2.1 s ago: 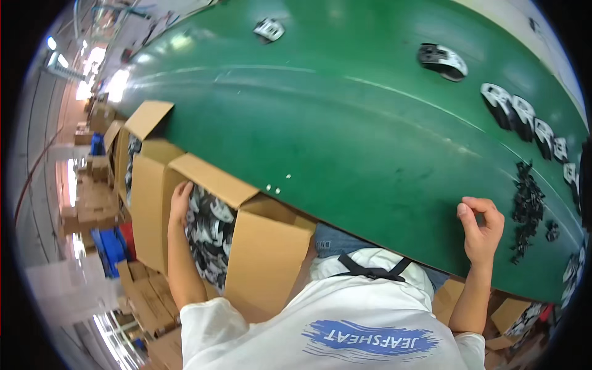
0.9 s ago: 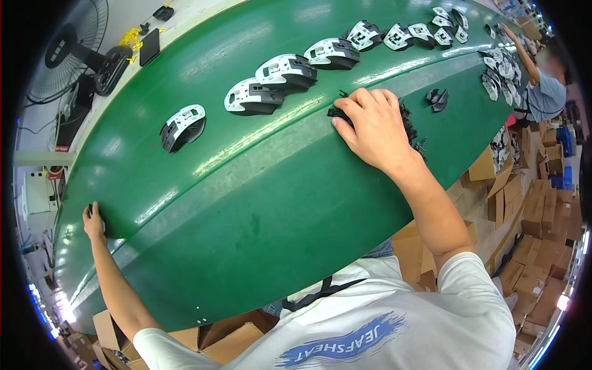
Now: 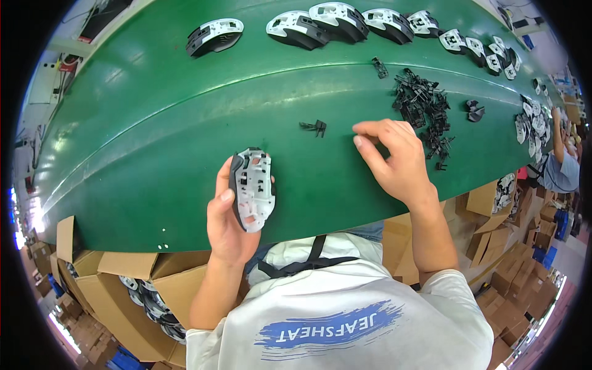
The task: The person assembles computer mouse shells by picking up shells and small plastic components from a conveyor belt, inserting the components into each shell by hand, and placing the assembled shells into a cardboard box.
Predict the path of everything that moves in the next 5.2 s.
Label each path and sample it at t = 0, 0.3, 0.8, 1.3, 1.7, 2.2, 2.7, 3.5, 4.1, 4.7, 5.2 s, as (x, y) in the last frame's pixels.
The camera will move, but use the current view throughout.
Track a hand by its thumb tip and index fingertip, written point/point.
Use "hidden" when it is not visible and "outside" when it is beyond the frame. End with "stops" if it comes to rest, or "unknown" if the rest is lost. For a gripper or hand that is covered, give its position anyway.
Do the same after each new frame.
white and black mouse shell: (253, 189) (256, 191) (278, 202) (286, 205) (286, 200) (288, 203) (290, 207) (287, 201) (280, 203) (280, 208) (201, 230)
small black plastic bracket: (314, 128) (310, 135) (280, 200) (286, 203) (282, 201) (286, 202) (285, 207) (280, 203) (276, 199) (284, 205) (198, 222)
left hand: (226, 191)/(240, 153) (223, 192)/(244, 149) (247, 213)/(264, 156) (257, 212)/(269, 163) (254, 206)/(272, 158) (258, 210)/(275, 160) (252, 207)/(273, 161) (275, 218)/(272, 162) (239, 202)/(263, 151) (230, 188)/(277, 152) (159, 249)/(180, 186)
right hand: (359, 142)/(360, 130) (320, 141)/(325, 128) (295, 201)/(288, 179) (300, 196)/(299, 184) (299, 195)/(302, 193) (299, 194)/(304, 196) (303, 219)/(299, 196) (304, 247)/(290, 225) (308, 245)/(299, 218) (324, 241)/(313, 234) (358, 191)/(352, 179)

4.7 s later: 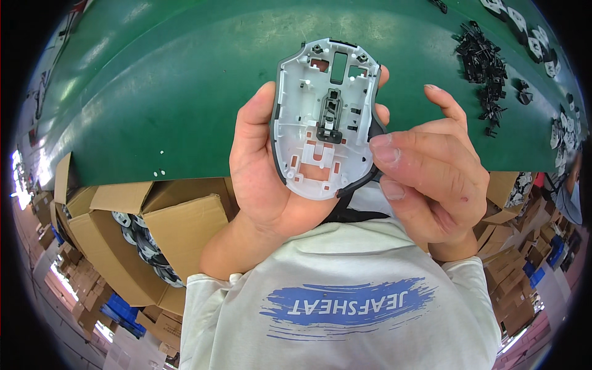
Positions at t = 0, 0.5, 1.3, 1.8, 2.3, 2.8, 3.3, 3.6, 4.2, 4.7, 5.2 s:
white and black mouse shell: (326, 118) (203, 137) (151, 267) hidden hidden hidden hidden hidden hidden hidden hidden
white and black mouse shell: outside outside outside outside outside (181, 58) (307, 102) (321, 109) (348, 124) (350, 151) (332, 139)
small black plastic bracket: (331, 116) (204, 129) hidden hidden hidden hidden hidden hidden hidden hidden hidden
small black plastic bracket: hidden hidden hidden (453, 70) (438, 70) (414, 81) (360, 127) (346, 124) (355, 110) (370, 99) (331, 145)
left hand: (259, 81)/(334, 46) (141, 165)/(186, 78) (145, 261)/(140, 259) (84, 203)/(78, 200) outside (144, 78)/(175, 50) (261, 106)/(312, 82) (270, 113)/(331, 86) (286, 118)/(333, 81) (307, 114)/(356, 81) (298, 130)/(310, 75)
right hand: (382, 174)/(375, 157) (421, 123)/(421, 104) (466, 68)/(470, 56) (461, 80)/(461, 64) (449, 82)/(452, 73) (409, 90)/(422, 74) (368, 134)/(360, 106) (363, 124)/(360, 105) (361, 112)/(358, 94) (378, 101)/(388, 93) (353, 144)/(350, 139)

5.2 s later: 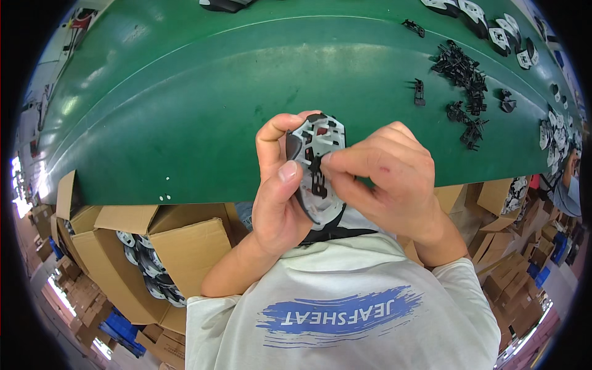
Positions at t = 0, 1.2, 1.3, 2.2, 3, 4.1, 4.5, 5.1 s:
white and black mouse shell: (317, 169) (328, 178) (328, 177) (322, 160) (316, 151) (310, 171) (137, 227) (191, 307)
small black plastic bracket: (317, 174) (324, 174) (324, 172) (318, 159) (313, 145) (312, 167) (142, 216) hidden
left hand: (288, 163)/(297, 114) (296, 154)/(319, 120) (289, 148)/(316, 116) (287, 148)/(305, 104) (289, 131)/(299, 99) (253, 122)/(303, 95) (109, 218)/(125, 180) (175, 302)/(175, 301)
right hand: (337, 172)/(333, 168) (343, 182)/(342, 171) (342, 187)/(341, 167) (343, 205)/(332, 181) (340, 193)/(321, 177) (419, 106)/(419, 85) (427, 88)/(427, 68) (423, 64)/(422, 51)

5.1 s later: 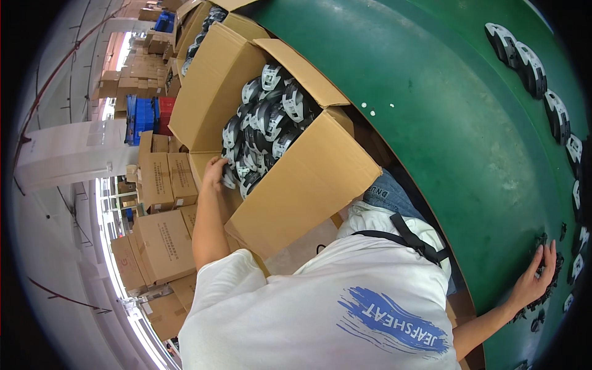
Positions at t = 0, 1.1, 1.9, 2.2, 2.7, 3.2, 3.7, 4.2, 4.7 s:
white and black mouse shell: (502, 44) (469, 27) (479, 46) (470, 101) (471, 100) (504, 218) (499, 230) (493, 235) (494, 232)
small black plastic bracket: hidden (509, 276) (504, 265) (509, 266) (517, 269) (520, 246) (518, 246) (513, 246) (511, 241)
left hand: (223, 156)/(222, 155) (458, 32)/(472, 12) (462, 53)/(474, 43) (481, 80)/(479, 80) (467, 118)/(489, 90) (514, 173)/(532, 205) (515, 199)/(524, 219) (513, 208)/(518, 222) (513, 200)/(521, 221)
right hand: (542, 251)/(549, 245) (504, 275)/(511, 273) (497, 261)/(501, 259) (503, 265)/(511, 261) (510, 271)/(519, 267) (508, 244)/(522, 246) (508, 247)/(515, 253) (502, 247)/(509, 256) (500, 241)/(512, 243)

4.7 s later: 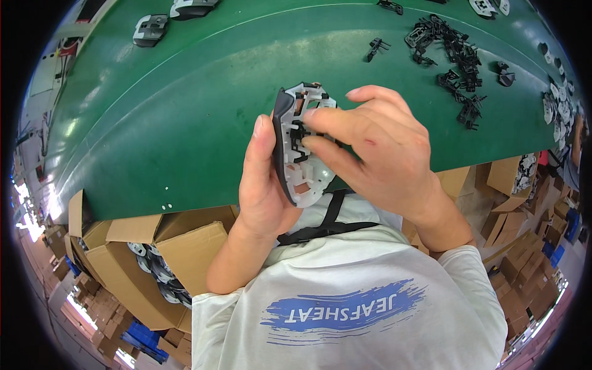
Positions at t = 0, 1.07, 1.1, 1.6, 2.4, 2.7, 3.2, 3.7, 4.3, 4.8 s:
white and black mouse shell: (304, 144) (308, 135) (307, 134) (303, 132) (283, 146) (235, 151) (167, 306) hidden hidden hidden
white and black mouse shell: (150, 30) (150, 30) (150, 30) (150, 30) (150, 30) (150, 30) (150, 30) (150, 30) (150, 30) (83, 82)
small black plastic bracket: (300, 142) hidden hidden hidden (290, 144) (238, 147) hidden hidden hidden hidden
small black plastic bracket: (376, 49) (376, 49) (376, 49) (376, 49) (376, 49) (360, 36) (363, 43) (357, 58) (367, 85) (390, 103)
left hand: (251, 117)/(307, 94) (270, 122)/(307, 81) (272, 123)/(307, 81) (268, 109)/(305, 84) (219, 101)/(306, 67) (164, 134)/(231, 84) (148, 295)/(154, 291) (181, 301)/(181, 304) (98, 127)/(90, 114) (98, 87)/(87, 77)
right hand: (318, 140)/(317, 129) (335, 186)/(310, 167) (335, 187)/(310, 166) (328, 177)/(306, 161) (389, 83)/(386, 59) (375, 70)/(380, 39) (382, 44)/(369, 33) (375, 55)/(364, 42) (384, 93)/(375, 83) (393, 108)/(396, 100)

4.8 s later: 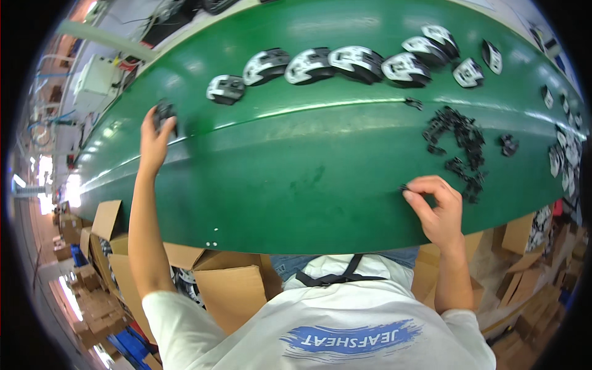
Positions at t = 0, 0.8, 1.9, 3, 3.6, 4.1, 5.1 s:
white and black mouse shell: (165, 118) (331, 215) (345, 210) hidden (347, 215) (355, 212) (349, 205)
small black plastic bracket: (405, 190) (327, 219) (339, 222) (348, 217) (342, 221) (340, 220) hidden
left hand: (166, 121)/(156, 107) (291, 213)/(331, 186) (310, 207)/(344, 187) unknown
right hand: (408, 192)/(411, 186) (344, 216)/(343, 216) (357, 214)/(360, 216) (362, 213)/(362, 216) (358, 217)/(358, 218) (357, 218)/(356, 213) (354, 247)/(345, 228)

